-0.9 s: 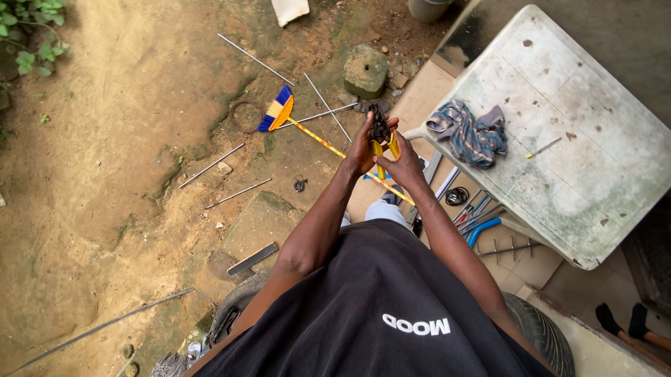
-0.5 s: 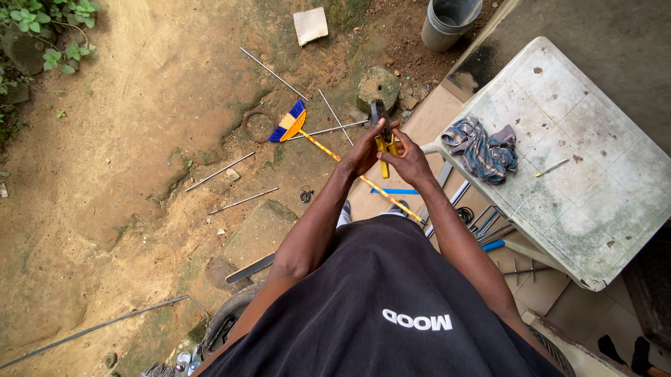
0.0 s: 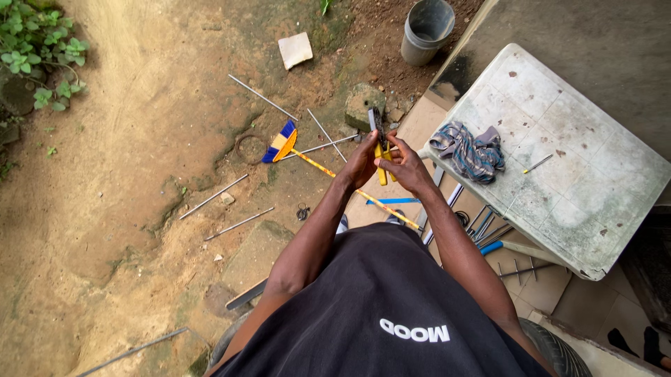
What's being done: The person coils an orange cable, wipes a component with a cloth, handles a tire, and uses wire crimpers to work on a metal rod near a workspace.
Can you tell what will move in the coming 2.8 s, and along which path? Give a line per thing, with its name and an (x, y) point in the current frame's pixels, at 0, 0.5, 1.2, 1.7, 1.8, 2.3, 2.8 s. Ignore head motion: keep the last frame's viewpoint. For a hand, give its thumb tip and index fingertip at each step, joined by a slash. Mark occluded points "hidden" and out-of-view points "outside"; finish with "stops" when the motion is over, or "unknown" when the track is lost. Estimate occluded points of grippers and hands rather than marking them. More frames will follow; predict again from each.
yellow-handled wire crimpers: (381, 146) (375, 145) (361, 198) (330, 237) (323, 240) (310, 275) outside
left hand: (374, 132)/(394, 132) (364, 135)/(386, 128) (346, 200)/(362, 179) (314, 243)/(321, 220) (308, 247)/(317, 222) (297, 287)/(304, 261) outside
right hand: (376, 162)/(390, 136) (377, 165)/(380, 133) (377, 217)/(361, 185) (347, 252)/(327, 224) (342, 256)/(322, 230) (330, 287)/(305, 266) outside

